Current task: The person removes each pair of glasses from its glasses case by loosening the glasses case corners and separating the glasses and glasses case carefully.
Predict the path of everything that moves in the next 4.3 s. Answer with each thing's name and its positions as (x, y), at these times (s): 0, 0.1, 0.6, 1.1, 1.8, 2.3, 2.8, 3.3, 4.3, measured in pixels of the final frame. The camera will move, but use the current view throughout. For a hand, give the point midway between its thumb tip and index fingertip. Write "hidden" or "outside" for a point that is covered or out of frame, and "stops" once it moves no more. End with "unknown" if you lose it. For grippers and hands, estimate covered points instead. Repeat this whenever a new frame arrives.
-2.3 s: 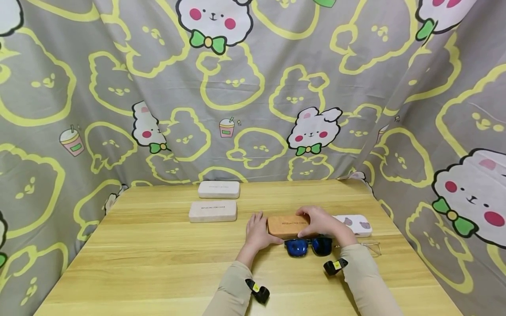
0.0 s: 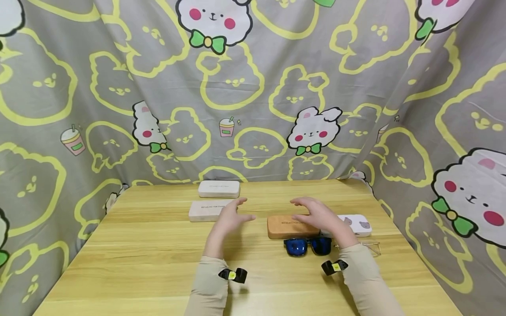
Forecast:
left hand: (251, 208) (248, 207) (235, 203) (219, 206) (203, 205) (201, 206) (200, 210) (197, 211) (197, 213)
right hand: (292, 210) (290, 210) (277, 211) (261, 211) (233, 209) (228, 209) stops

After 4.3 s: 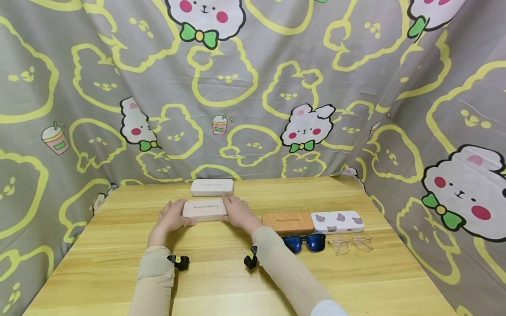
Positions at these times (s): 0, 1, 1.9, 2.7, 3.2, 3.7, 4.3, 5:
beige glasses case with dark lettering: (206, 209) (208, 209) (219, 212) (228, 220) (232, 223) (235, 225) stops
left hand: (190, 213) (193, 211) (202, 215) (210, 221) (214, 224) (218, 227) stops
right hand: (221, 208) (226, 208) (236, 212) (245, 221) (249, 224) (252, 226) stops

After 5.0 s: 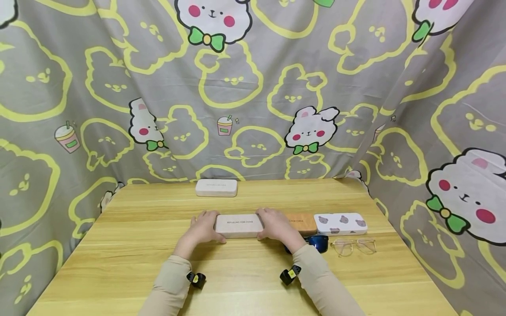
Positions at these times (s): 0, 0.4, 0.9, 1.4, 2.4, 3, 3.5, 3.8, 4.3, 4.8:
right hand: (256, 228) (248, 223) (240, 224) (238, 228) (238, 228) (238, 226) (238, 223) (238, 222) (238, 220) (239, 216)

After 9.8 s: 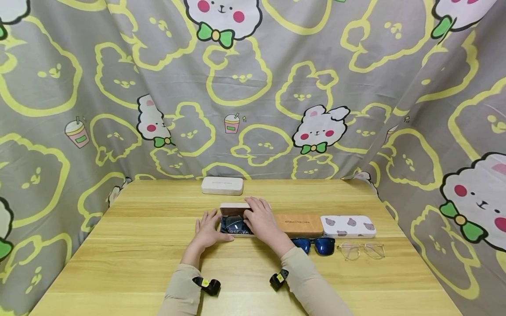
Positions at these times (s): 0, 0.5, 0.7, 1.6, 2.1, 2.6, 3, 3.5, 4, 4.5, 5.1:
black-framed clear glasses: (242, 224) (241, 223) (241, 223) (241, 225) (240, 228) (241, 234) (244, 238) (248, 242) (250, 247) stops
right hand: (245, 221) (244, 221) (244, 220) (243, 221) (242, 224) (243, 229) (245, 233) (249, 238) (251, 243) stops

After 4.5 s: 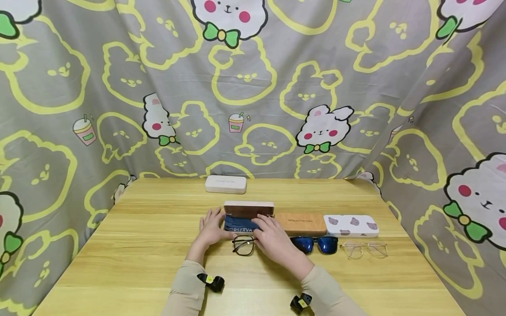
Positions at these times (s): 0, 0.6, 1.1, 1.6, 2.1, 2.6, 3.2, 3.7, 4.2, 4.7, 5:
right hand: (255, 242) (257, 241) (257, 242) (257, 242) (258, 239) (262, 230) (260, 221) (257, 213) (257, 207) (256, 203) (256, 203)

